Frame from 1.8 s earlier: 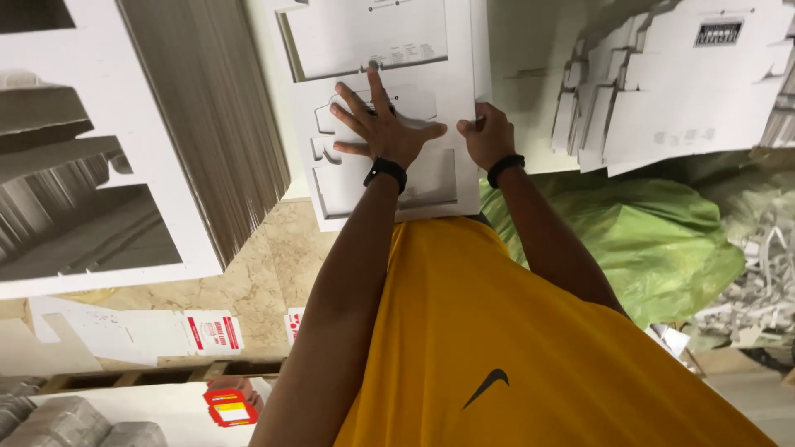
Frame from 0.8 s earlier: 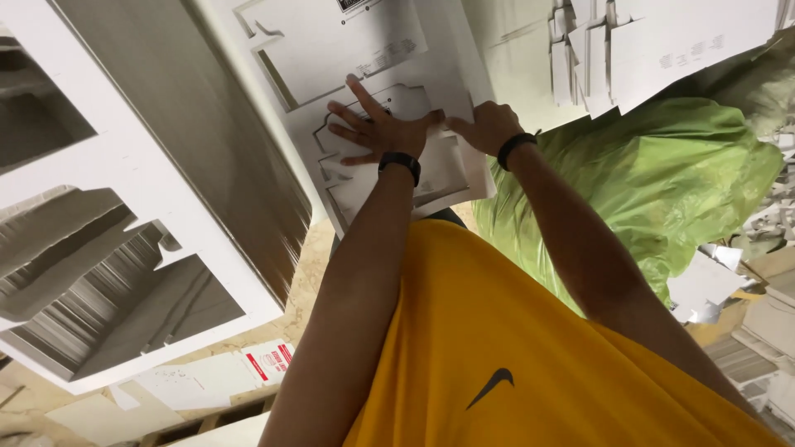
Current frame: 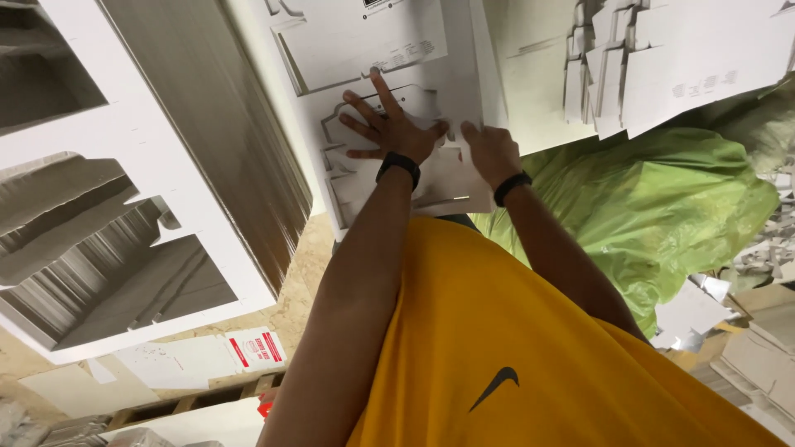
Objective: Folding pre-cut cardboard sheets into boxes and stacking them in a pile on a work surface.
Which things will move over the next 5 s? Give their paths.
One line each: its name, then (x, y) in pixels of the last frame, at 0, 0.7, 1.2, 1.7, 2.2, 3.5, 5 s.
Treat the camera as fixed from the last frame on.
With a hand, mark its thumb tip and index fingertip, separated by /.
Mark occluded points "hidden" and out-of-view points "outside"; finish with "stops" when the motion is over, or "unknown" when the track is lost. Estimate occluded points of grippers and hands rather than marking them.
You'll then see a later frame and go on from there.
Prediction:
white cardboard offcut frame: (379, 77) (381, 79) (377, 79) (386, 77) (382, 77) (381, 64) (36, 231)
left hand: (451, 125)/(370, 75) (453, 123)/(371, 79) (434, 107)/(366, 78) (435, 110)/(371, 77) (426, 114)/(369, 89) (324, 114)/(306, 75) unknown
right hand: (465, 125)/(468, 153) (468, 105)/(460, 134) (451, 111)/(468, 107) (459, 67)/(450, 94) (455, 64)/(455, 87) (465, 56)/(460, 62) (151, 172)/(2, 189)

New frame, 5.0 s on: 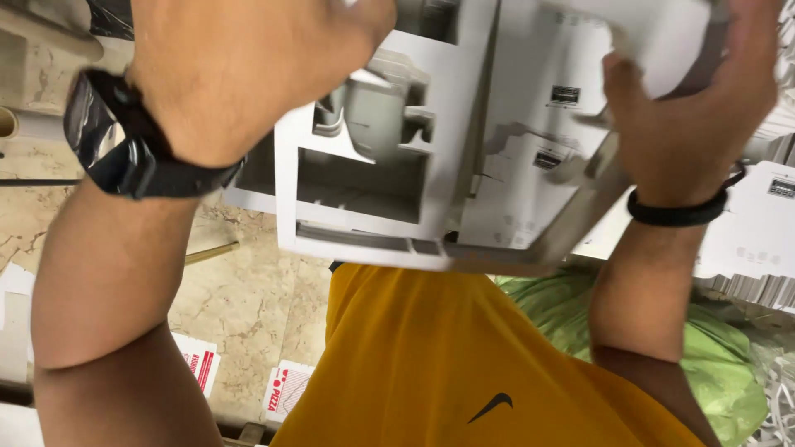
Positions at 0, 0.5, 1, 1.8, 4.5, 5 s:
white cardboard offcut frame: (478, 50) outside (379, 2) (378, 27) (380, 25) (384, 23)
right hand: (611, 46)/outside outside (438, 50)/outside (422, 75)/(460, 34) (429, 74)/(466, 46) (434, 80)/(474, 57)

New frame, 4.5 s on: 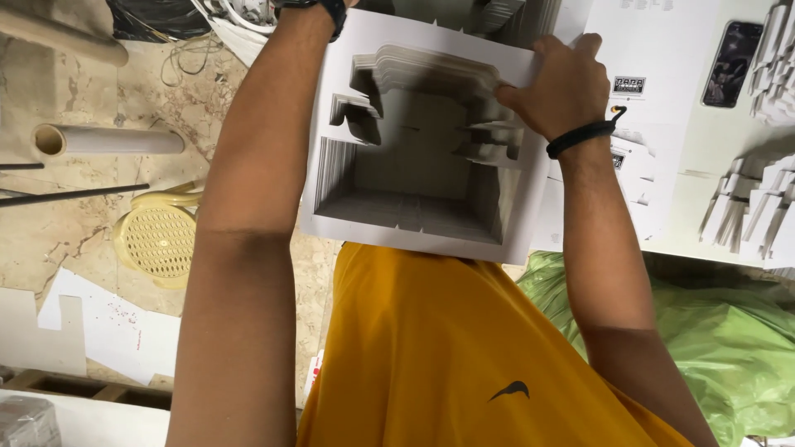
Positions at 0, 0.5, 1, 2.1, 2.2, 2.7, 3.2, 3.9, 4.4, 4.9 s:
white cardboard offcut frame: (441, 40) (444, 37) (439, 45) (403, 61) stops
bunch of die-cut white box blanks: (615, 192) (615, 192) (615, 192) (615, 192) (615, 192) (615, 192) (584, 202) (630, 193) (616, 189) (615, 182)
right hand: (498, 91)/(536, 58) (500, 95)/(543, 69) (499, 100)/(536, 64) (595, 184)/(628, 168) (600, 222)/(625, 213) (629, 232)/(648, 221) (619, 238)/(641, 204) (679, 206)/(697, 183) (674, 194)/(693, 165) (676, 182)/(671, 172)

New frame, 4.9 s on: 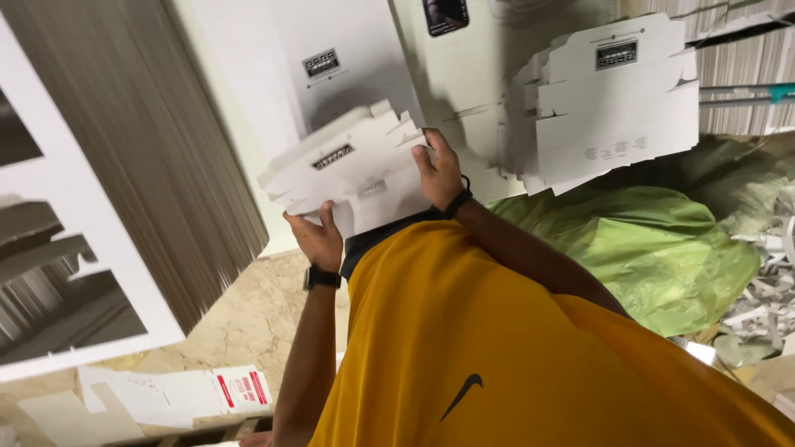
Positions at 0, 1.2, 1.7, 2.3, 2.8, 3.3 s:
bunch of die-cut white box blanks: (350, 171) (616, 101) (621, 95) stops
large white printed cardboard sheets: (329, 89) (329, 89) (329, 89) (340, 102) stops
left hand: (329, 199)/(297, 198) (548, 188)/(544, 185) (407, 162)/(409, 150) (324, 240)/(305, 223) (304, 240)/(304, 228) (305, 238)/(304, 226)
right hand: (415, 144)/(416, 131) (691, 92)/(691, 98) (709, 101)/(734, 90) (423, 204)/(446, 174) (418, 205)/(441, 179) (425, 202)/(445, 179)

